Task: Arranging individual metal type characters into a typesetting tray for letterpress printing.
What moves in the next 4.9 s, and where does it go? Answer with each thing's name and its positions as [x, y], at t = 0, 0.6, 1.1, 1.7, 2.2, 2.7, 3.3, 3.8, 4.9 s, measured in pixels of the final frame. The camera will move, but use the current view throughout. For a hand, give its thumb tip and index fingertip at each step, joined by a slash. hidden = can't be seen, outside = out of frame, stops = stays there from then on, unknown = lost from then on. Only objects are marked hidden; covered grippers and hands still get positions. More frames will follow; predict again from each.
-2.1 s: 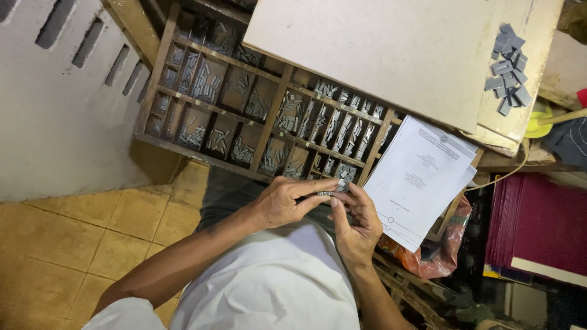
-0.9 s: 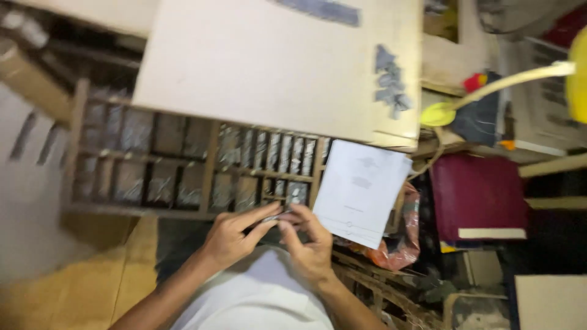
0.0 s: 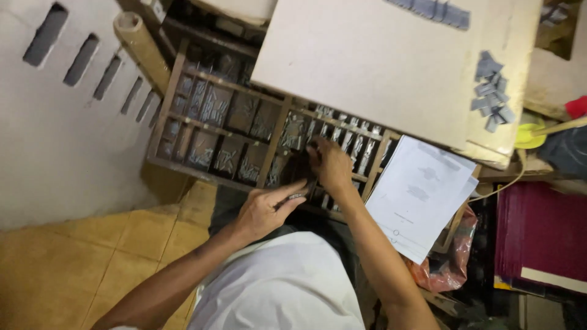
short line of metal type: [297, 195] [298, 203] [294, 189] [309, 202] [313, 207] [317, 208] [315, 209] [323, 210] [336, 201]
single metal type piece: hidden hidden [327, 166] [329, 194] [328, 206] hidden hidden hidden hidden
left hand: [303, 197]/[309, 180] [308, 207]/[316, 185] [300, 189]/[304, 178] [320, 200]/[325, 182] [321, 208]/[327, 189] [320, 209]/[329, 189] [321, 212]/[330, 190] [321, 214]/[333, 197] [305, 218]/[316, 187]
right hand: [306, 148]/[314, 141] [308, 143]/[309, 140] [332, 167]/[324, 167] [334, 199]/[327, 195] [333, 205]/[327, 206] [328, 210]/[321, 213] [331, 214]/[330, 207] [331, 216]/[331, 203] [320, 213]/[331, 186]

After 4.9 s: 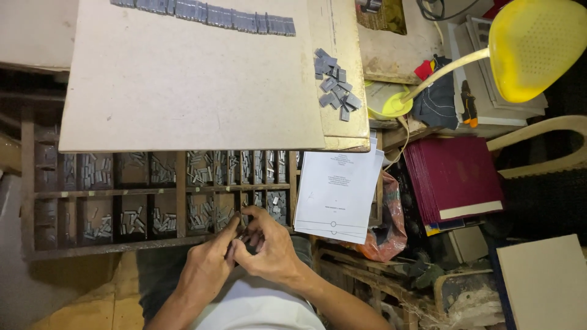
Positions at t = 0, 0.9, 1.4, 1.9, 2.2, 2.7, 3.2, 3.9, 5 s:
short line of metal type: [242, 229] [254, 228] [289, 103] [204, 92] outside stops
cream cardboard sheet with type: [197, 69] [197, 69] [197, 69] [197, 69] [197, 69] [215, 50] [227, 28] outside outside
left hand: [235, 249]/[235, 215] [241, 247]/[231, 200] [222, 237]/[213, 196] [226, 243]/[227, 204] [182, 235]/[165, 212] [113, 159]/[45, 124] [96, 116]/[32, 76] [102, 6]/outside [123, 5]/outside
right hand: [238, 244]/[242, 212] [248, 245]/[249, 203] [271, 121]/[284, 80] [162, 104]/[187, 65] [120, 100]/[174, 43] [375, 95]/[358, 78] [371, 74]/[363, 59] [368, 2]/outside outside

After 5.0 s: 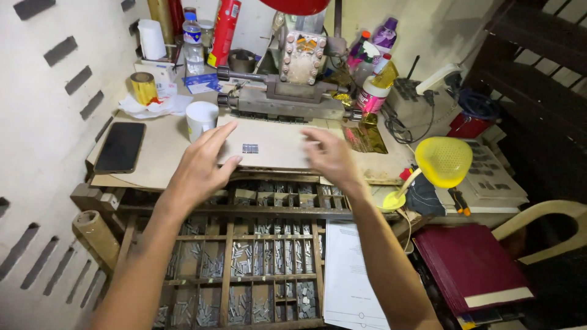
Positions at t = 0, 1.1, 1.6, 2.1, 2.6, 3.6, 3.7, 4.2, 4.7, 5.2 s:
left hand: [237, 158]/[237, 120] [165, 291]/[163, 277] [164, 291]/[162, 277] [165, 292]/[163, 278] [164, 291]/[163, 279] [171, 291]/[170, 278] [173, 292]/[168, 279] [183, 295]/[175, 281] outside outside
right hand: [304, 147]/[297, 132] [261, 149]/[258, 152] [257, 167]/[253, 155] [271, 174]/[275, 175] [282, 166]/[269, 158] [289, 301]/[290, 301] [290, 300]/[290, 300] [285, 306]/[285, 305] [210, 316]/[211, 312] [180, 315]/[182, 314]

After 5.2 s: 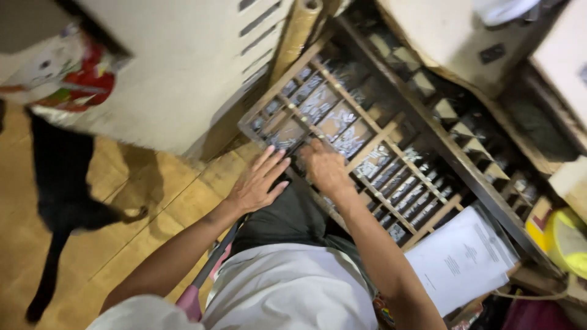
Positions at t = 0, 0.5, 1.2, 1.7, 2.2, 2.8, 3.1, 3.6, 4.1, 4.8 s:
small bunch of metal type: hidden [355, 192] [355, 207] [350, 203] [359, 204] [364, 215] [369, 222] [370, 225] [356, 220] [364, 225]
single metal type piece: hidden hidden hidden hidden hidden [388, 210] [388, 225] [370, 228] hidden hidden
left hand: [287, 182]/[291, 161] [339, 196]/[352, 185] [347, 210]/[361, 206] [332, 207]/[356, 203] [354, 209]/[367, 199] [358, 217]/[370, 211] [363, 223]/[377, 219] [362, 228]/[382, 217] [351, 220]/[364, 219] [358, 225]/[372, 225]
right hand: [304, 157]/[304, 156] [357, 198]/[360, 182] [359, 209]/[353, 206] [383, 196]/[386, 191] [387, 183]/[389, 180] [394, 211]/[393, 210] [394, 227]/[395, 225] [369, 227]/[372, 221] [407, 229]/[406, 223] [409, 207]/[413, 208]

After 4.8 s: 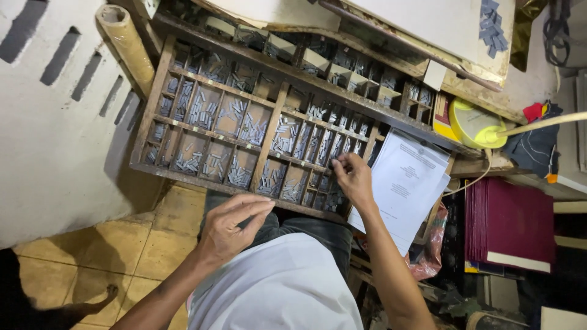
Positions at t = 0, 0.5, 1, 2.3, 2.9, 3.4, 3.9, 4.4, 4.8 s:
small bunch of metal type: [271, 207] [283, 209] [298, 200] [282, 198] [283, 198] [298, 210] [291, 207] [300, 210] [301, 207]
single metal type piece: [334, 161] [341, 188] [341, 194] hidden hidden hidden hidden hidden hidden
left hand: [267, 209]/[277, 204] [279, 212]/[290, 208] [295, 206]/[301, 193] [281, 204]/[287, 186] [282, 203]/[287, 186] [293, 210]/[297, 192] [291, 211]/[299, 200] [296, 212]/[301, 208] [298, 213]/[301, 204]
right hand: [333, 162]/[337, 161] [348, 185]/[350, 187] [346, 193]/[350, 188] [310, 157]/[311, 153] [313, 146]/[314, 145] [301, 205]/[297, 209] [300, 199]/[295, 200] [344, 166]/[341, 161] [347, 164]/[344, 166]

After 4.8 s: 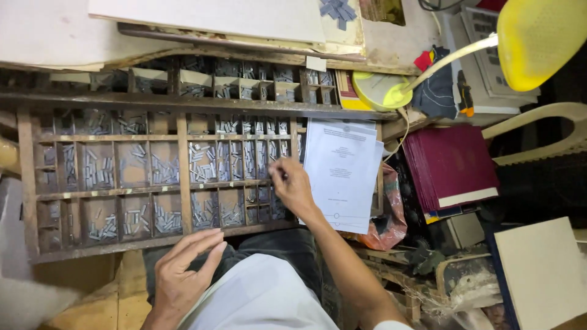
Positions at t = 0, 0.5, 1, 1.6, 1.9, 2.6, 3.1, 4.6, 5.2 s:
small bunch of metal type: [223, 239] [238, 239] [236, 236] [232, 241] [235, 242] [180, 255] [165, 255] [155, 273] [158, 267]
single metal type piece: hidden [259, 197] [265, 207] [262, 219] hidden hidden hidden hidden hidden
single metal type piece: hidden hidden hidden hidden hidden hidden hidden [202, 216] [213, 227]
left hand: [222, 247]/[223, 236] [238, 246]/[239, 239] [235, 242]/[234, 232] [235, 245]/[234, 231] [232, 245]/[232, 228] [179, 258]/[184, 250] [162, 257]/[167, 246] [162, 271]/[149, 256] [158, 268]/[154, 258]
right hand: [272, 170]/[270, 174] [262, 200]/[259, 196] [267, 210]/[266, 207] [265, 223]/[263, 215] [247, 238]/[239, 230] [196, 219]/[196, 210] [196, 224]/[196, 217] [202, 214]/[202, 211] [220, 225]/[214, 222]

